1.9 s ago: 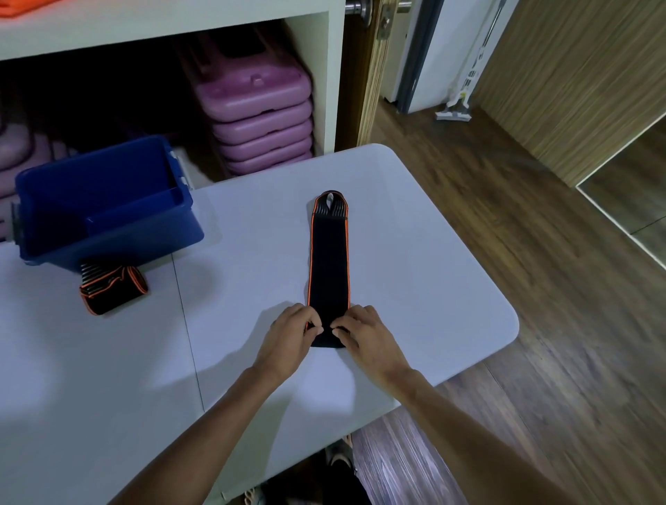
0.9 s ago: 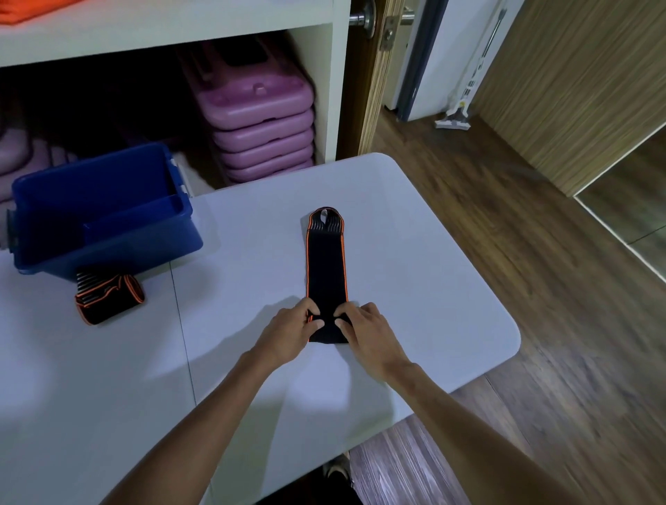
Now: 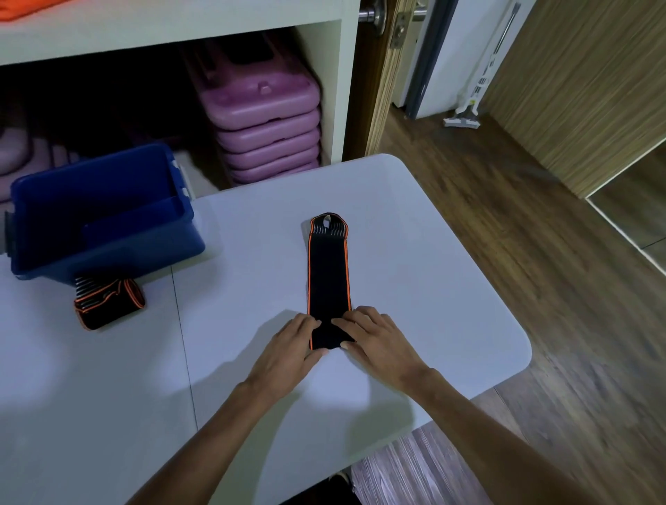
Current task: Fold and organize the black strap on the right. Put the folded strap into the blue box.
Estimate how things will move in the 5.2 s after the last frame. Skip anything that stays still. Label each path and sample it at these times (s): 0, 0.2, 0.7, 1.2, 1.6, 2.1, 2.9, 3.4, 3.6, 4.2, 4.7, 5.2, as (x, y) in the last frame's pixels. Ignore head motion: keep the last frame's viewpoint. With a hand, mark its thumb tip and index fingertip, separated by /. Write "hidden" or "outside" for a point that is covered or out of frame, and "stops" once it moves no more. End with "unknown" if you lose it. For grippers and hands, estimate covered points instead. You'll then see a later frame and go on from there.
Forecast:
black strap with orange edges: (330, 282) (329, 281) (334, 278) (335, 278) (332, 299) (329, 295) (335, 309) (339, 297) (339, 295) (173, 290) (93, 271) (112, 280)
left hand: (325, 346)/(320, 320) (322, 344)/(320, 320) (322, 309)/(319, 304) (323, 306)/(321, 300) (328, 352)/(323, 323) (317, 307)/(313, 311) (326, 337)/(321, 310) (322, 286)/(309, 300) (337, 312)/(331, 290) (199, 310)/(188, 293) (146, 308)/(135, 271) (148, 308)/(150, 288)
right hand: (347, 341)/(337, 321) (340, 342)/(337, 319) (340, 313)/(338, 297) (340, 309)/(343, 302) (342, 348)/(346, 317) (336, 305)/(340, 305) (339, 340)/(351, 304) (346, 290)/(352, 297) (344, 292)/(353, 282) (219, 306)/(208, 284) (170, 287)/(154, 261) (180, 292)/(173, 267)

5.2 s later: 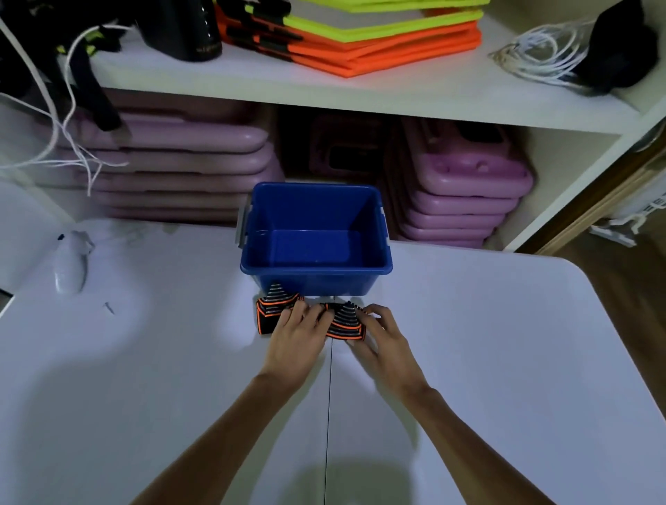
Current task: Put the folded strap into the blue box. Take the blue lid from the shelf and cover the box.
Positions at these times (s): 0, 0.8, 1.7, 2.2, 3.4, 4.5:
black strap with orange edges: (344, 322) (300, 218) (281, 218) stops
black strap with orange edges: (275, 312) (275, 312) (275, 312) (275, 312) (325, 231) (323, 225)
left hand: (313, 335)/(323, 318) (279, 256)/(285, 220) (277, 233)/(264, 204) (262, 316)/(251, 285) (311, 247)/(310, 202) (300, 199)/(293, 170)
right hand: (352, 336)/(353, 309) (314, 242)/(314, 214) (296, 245)/(293, 208) (300, 289)/(302, 268) (328, 248)/(333, 213) (321, 208)/(336, 182)

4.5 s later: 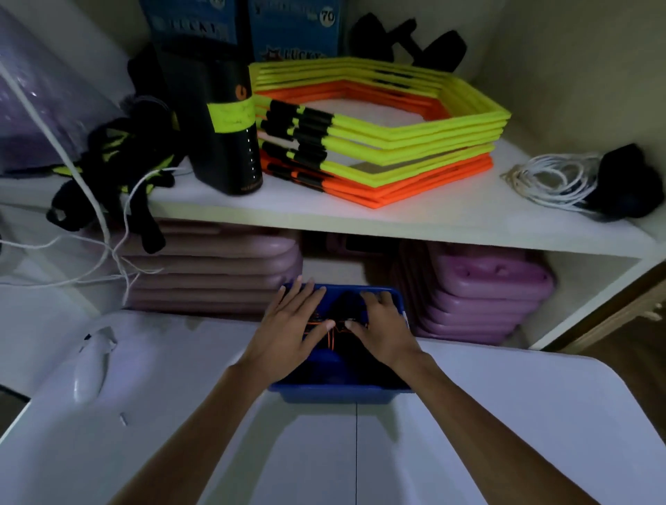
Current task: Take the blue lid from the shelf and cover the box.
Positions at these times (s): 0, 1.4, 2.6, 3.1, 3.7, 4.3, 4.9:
black strap with orange edges: (349, 333) hidden hidden (357, 393) hidden hidden hidden
blue lid with black handle: hidden hidden hidden (370, 198) (345, 340) (337, 336) (338, 339)

